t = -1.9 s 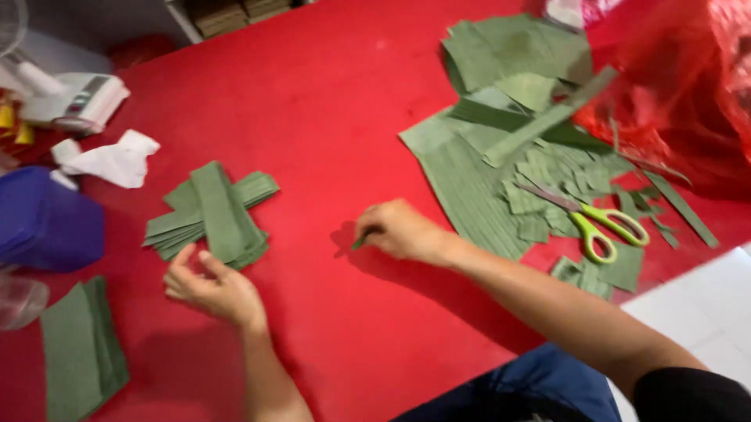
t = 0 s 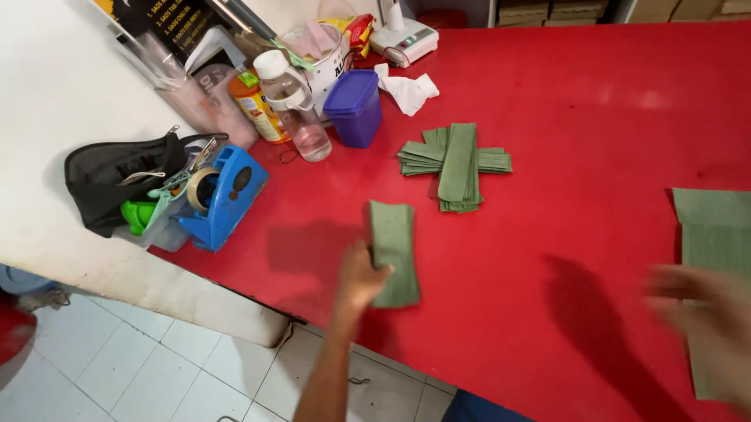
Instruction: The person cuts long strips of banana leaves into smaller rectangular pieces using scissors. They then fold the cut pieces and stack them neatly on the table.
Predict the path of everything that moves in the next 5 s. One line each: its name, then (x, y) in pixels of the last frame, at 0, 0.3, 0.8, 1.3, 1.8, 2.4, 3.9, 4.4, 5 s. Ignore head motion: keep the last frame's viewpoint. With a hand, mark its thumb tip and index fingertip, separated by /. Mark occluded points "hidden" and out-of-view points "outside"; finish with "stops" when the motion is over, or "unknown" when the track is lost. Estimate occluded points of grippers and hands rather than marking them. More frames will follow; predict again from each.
stack of rectangular banana leaf pieces: (393, 254) (498, 309) (511, 313) stops
rectangular banana leaf piece: hidden hidden (554, 275) (551, 246) hidden hidden hidden hidden hidden
rectangular banana leaf piece: hidden hidden hidden (527, 296) (562, 261) hidden (561, 254) hidden hidden
rectangular banana leaf piece: hidden hidden hidden hidden (516, 312) (560, 275) (606, 265) (589, 272) hidden
rectangular banana leaf piece: hidden hidden hidden hidden hidden hidden hidden (515, 310) (560, 265)
left hand: (390, 266)/(373, 257) (489, 321)/(468, 308) (500, 302)/(476, 247) (500, 306)/(469, 254) (495, 303)/(472, 250) (495, 297)/(469, 255) (526, 218)/(536, 207) (481, 293)/(469, 246) (480, 291)/(470, 251)
right hand: (652, 313)/(644, 279) (487, 298)/(515, 274) (558, 259)/(577, 233) (533, 275)/(538, 274) (518, 288)/(531, 284) (572, 253)/(571, 258) (621, 239)/(620, 248) (508, 300)/(524, 293) (578, 248)/(583, 247)

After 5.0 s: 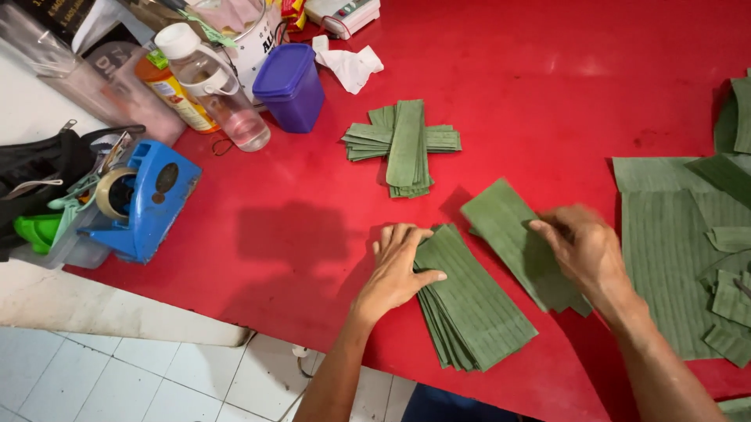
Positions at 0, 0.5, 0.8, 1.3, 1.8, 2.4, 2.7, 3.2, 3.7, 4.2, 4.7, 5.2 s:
stack of rectangular banana leaf pieces: (472, 300) (466, 301) (470, 298) (454, 304) (460, 299) (450, 312) (462, 322) stops
rectangular banana leaf piece: hidden (480, 289) (508, 240) (539, 244) stops
small bundle of banana leaf pieces: hidden hidden hidden (483, 282) (507, 259) (495, 270) (489, 261) (437, 245) (344, 239) (392, 244) (393, 233) (403, 239)
rectangular banana leaf piece: hidden hidden hidden hidden hidden hidden hidden hidden (471, 289) (500, 255) (478, 286) (450, 270)
left hand: (442, 278)/(430, 236) (430, 257)/(429, 226) (434, 247)/(423, 222) (448, 269)/(420, 229) (443, 284)/(418, 242) (434, 252)/(426, 236) (479, 261)/(475, 254) (446, 245)/(441, 239) (356, 245)/(352, 239) (397, 254)/(399, 253) (417, 242)/(408, 235) (414, 243)/(401, 231)
right hand: (535, 226)/(540, 224) (485, 261)/(482, 258) (529, 223)/(531, 222) (482, 260)/(492, 258) (518, 237)/(529, 235) (505, 249)/(516, 246) (507, 243)/(517, 242) (485, 284)/(484, 287) (479, 284)/(491, 279) (515, 238)/(520, 248) (497, 296)/(498, 284) (496, 298)/(487, 288)

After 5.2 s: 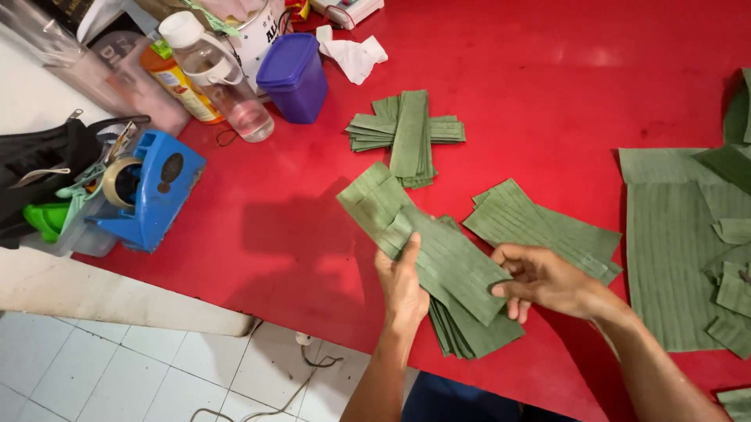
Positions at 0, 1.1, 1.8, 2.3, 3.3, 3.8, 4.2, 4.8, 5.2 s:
small bundle of banana leaf pieces: (405, 232) (370, 251) (405, 244) (387, 249) (407, 290) (400, 281) (430, 288) (422, 252) (528, 234)
rectangular banana leaf piece: hidden (466, 286) (473, 281) (439, 280) hidden hidden hidden hidden hidden
left hand: (416, 236)/(402, 224) (368, 242)/(365, 240) (420, 247)/(407, 231) (391, 237)/(376, 238) (414, 276)/(420, 259) (387, 260)/(408, 251) (391, 251)/(433, 246) (434, 269)/(430, 246) (471, 262)/(477, 235)
right hand: (497, 291)/(489, 281) (473, 281)/(489, 277) (482, 261)/(499, 277) (492, 297)/(491, 295) (409, 203)/(406, 178) (475, 249)/(485, 261) (486, 276)/(460, 266) (456, 291)/(461, 234) (505, 257)/(488, 232)

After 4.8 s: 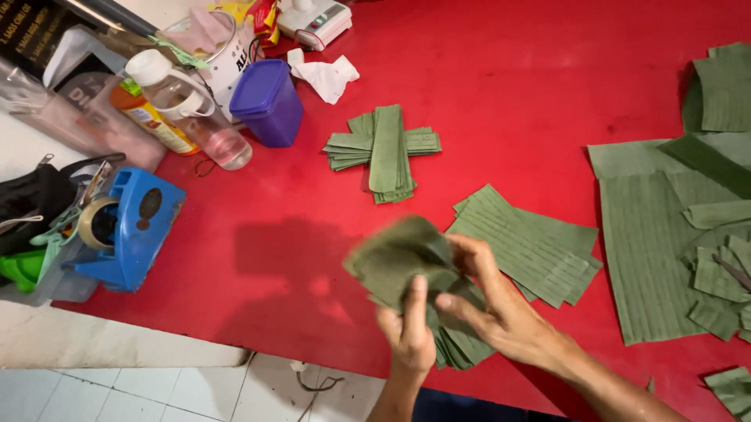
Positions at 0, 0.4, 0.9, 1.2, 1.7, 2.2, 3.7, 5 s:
small bundle of banana leaf pieces: (405, 264) (504, 238) (608, 194) (516, 248) (650, 184) (512, 246) (553, 161) (528, 197)
left hand: (418, 280)/(413, 258) (456, 269)/(458, 241) (492, 247)/(499, 211) (454, 227)/(487, 199) (527, 282)/(533, 237) (482, 245)/(471, 193) (529, 177)/(508, 150) unknown
right hand: (441, 299)/(441, 242) (485, 262)/(465, 240) (625, 206)/(642, 215) (528, 247)/(532, 234) (637, 197)/(632, 187) (517, 258)/(522, 223) (543, 198)/(561, 159) (460, 266)/(481, 241)

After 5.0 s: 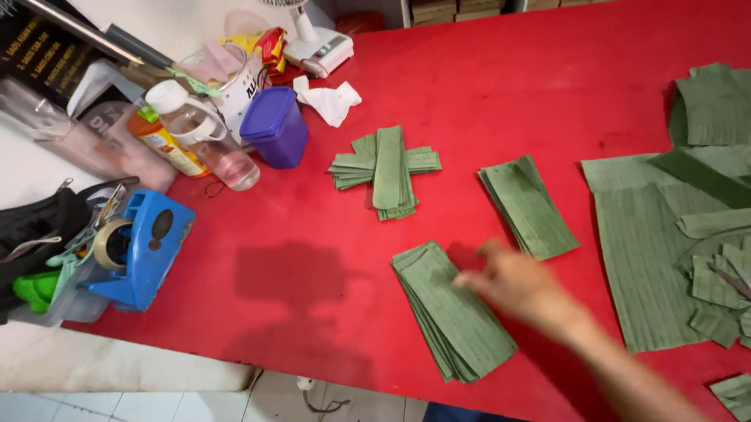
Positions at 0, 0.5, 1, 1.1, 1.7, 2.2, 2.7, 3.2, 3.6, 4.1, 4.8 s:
stack of rectangular banana leaf pieces: (452, 312) (439, 317) (444, 311) (439, 309) (405, 293) (391, 285) (397, 285) (395, 285) (381, 283) (389, 276) (404, 279)
fanned bunch of banana leaf pieces: hidden hidden hidden (460, 291) (467, 271) (461, 283) (459, 285) (460, 284) (456, 283) (459, 279) (469, 263)
right hand: (465, 278)/(484, 254) (430, 318)/(428, 275) (448, 273)/(457, 287) (454, 269)/(461, 281) (468, 264)/(469, 246) (469, 275)/(464, 267) (456, 279)/(450, 267) (461, 272)/(454, 256) (468, 267)/(464, 250) (456, 269)/(460, 253) (481, 254)/(472, 245)

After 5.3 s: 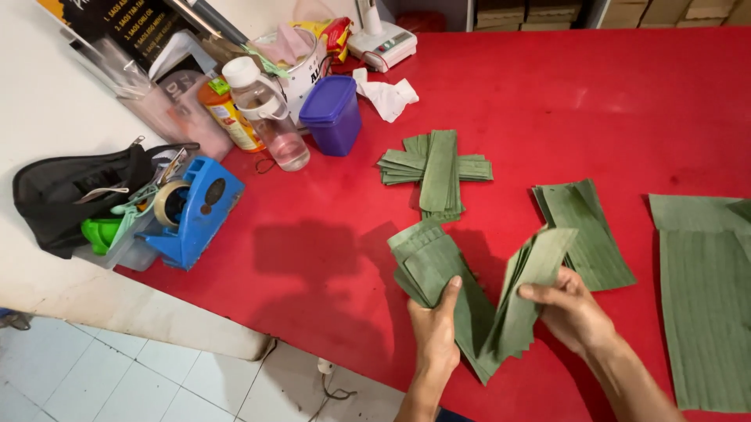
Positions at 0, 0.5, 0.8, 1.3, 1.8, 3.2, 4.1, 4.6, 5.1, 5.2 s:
stack of rectangular banana leaf pieces: (446, 287) (449, 297) (455, 299) (456, 300) (464, 290) stops
fanned bunch of banana leaf pieces: (524, 291) (539, 275) (542, 277) (529, 293) (497, 302) (528, 269) (522, 305) (510, 303) (467, 265) (448, 259)
left hand: (455, 278)/(449, 273) (430, 286)/(372, 267) (461, 296)/(408, 253) (420, 281)/(410, 248) (449, 258)/(434, 239) (496, 329)/(504, 321) (500, 322)/(501, 317) (491, 318)/(469, 330) (467, 287)/(460, 270) (448, 282)/(439, 260)
right hand: (519, 291)/(512, 280) (530, 266)/(534, 256) (535, 264)/(577, 272) (522, 282)/(518, 273) (491, 286)/(498, 286) (533, 262)/(537, 257) (548, 256)/(558, 266) (545, 260)/(541, 246) (492, 324)/(487, 291) (472, 335)/(472, 311)

